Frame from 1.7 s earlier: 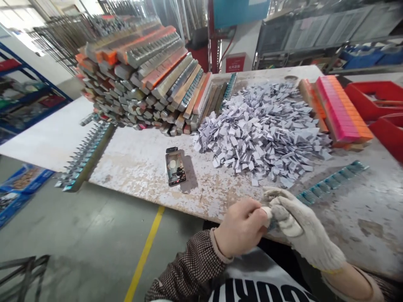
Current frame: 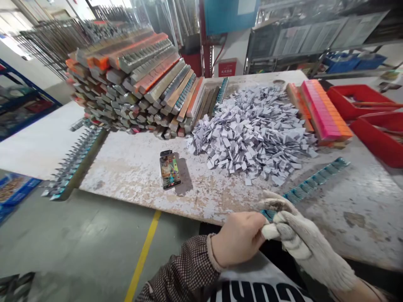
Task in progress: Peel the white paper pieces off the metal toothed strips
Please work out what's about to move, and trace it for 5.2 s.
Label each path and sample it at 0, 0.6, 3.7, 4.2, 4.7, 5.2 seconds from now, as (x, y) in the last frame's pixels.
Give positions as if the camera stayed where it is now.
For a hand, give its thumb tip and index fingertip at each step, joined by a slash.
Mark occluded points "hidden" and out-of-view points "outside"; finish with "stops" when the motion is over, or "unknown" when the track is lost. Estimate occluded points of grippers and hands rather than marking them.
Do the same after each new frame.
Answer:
small white paper piece: hidden hidden hidden hidden (216, 172) (254, 199)
left hand: (267, 228)/(260, 231) (213, 174)/(215, 169) (257, 210)/(252, 202) (222, 172)/(221, 167) (219, 175)/(221, 171) (254, 199)/(249, 194)
right hand: (276, 210)/(269, 196) (271, 211)/(268, 212) (300, 211)/(288, 197) (287, 210)/(291, 217) (279, 205)/(277, 208) (274, 207)/(276, 200)

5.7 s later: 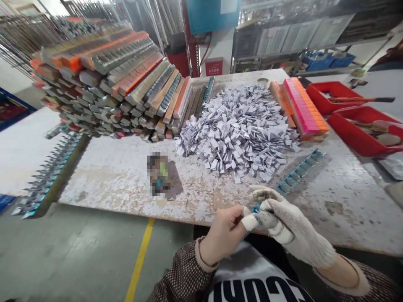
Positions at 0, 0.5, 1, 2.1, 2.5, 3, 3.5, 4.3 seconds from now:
teal metal toothed strip: (276, 191) (274, 197) (277, 194) (263, 207) (268, 205) (267, 207) stops
small white paper piece: (257, 216) (280, 237) (277, 205) hidden hidden hidden hidden hidden
small white paper piece: hidden hidden hidden (245, 198) (262, 214) (286, 245) hidden hidden
left hand: (259, 220)/(249, 226) (284, 247)/(256, 251) (255, 199)/(249, 200) (240, 202)/(244, 195) (261, 219)/(250, 225) (292, 264)/(266, 262) (273, 232)/(263, 237) (247, 175)/(246, 173)
right hand: (265, 206)/(260, 205) (286, 219)/(275, 212) (281, 206)/(279, 206) (257, 209)/(259, 206) (267, 207)/(265, 216) unknown

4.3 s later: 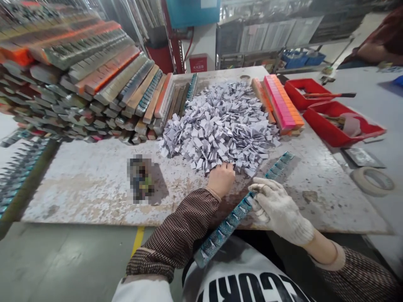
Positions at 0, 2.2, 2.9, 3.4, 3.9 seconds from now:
small white paper piece: hidden hidden (228, 183) (237, 193) (237, 194)
left hand: (232, 173)/(231, 171) (241, 198)/(236, 194) (229, 188)/(229, 188) (231, 199)/(231, 200) (232, 200)/(231, 201)

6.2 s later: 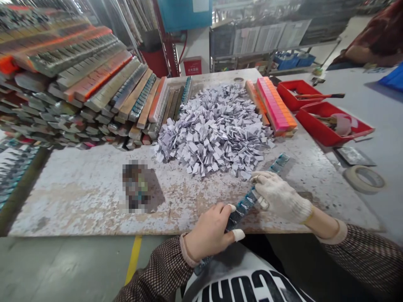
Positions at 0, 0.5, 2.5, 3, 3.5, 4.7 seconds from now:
teal metal toothed strip: (242, 208) (240, 212) hidden hidden (232, 221) (221, 232)
small white paper piece: hidden (228, 190) (255, 222) (257, 207) (258, 196) hidden
left hand: (241, 235)/(235, 214) (230, 191)/(223, 188) (258, 236)/(240, 246) (248, 225)/(234, 233) (238, 240)/(232, 220) (218, 177)/(217, 169)
right hand: (256, 191)/(253, 189) (251, 193)/(252, 198) unknown

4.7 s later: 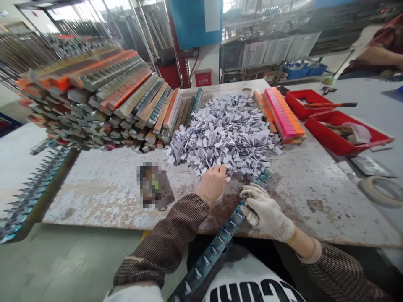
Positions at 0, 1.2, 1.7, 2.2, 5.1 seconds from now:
teal metal toothed strip: (227, 232) hidden hidden (230, 223) (236, 214)
small white paper piece: (227, 177) (259, 191) (261, 204) hidden hidden
left hand: (225, 180)/(225, 172) (256, 195)/(241, 206) (260, 209)/(240, 218) (251, 221)/(241, 208) (263, 226)/(248, 236)

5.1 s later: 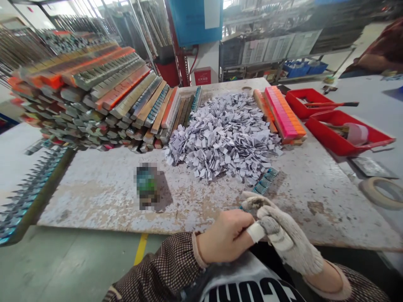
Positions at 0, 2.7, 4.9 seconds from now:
teal metal toothed strip: (236, 218) (231, 227) hidden
left hand: (264, 231)/(249, 242) (256, 225)/(239, 234) (235, 219)/(222, 227)
right hand: (263, 215)/(253, 202) (274, 208)/(261, 194) unknown

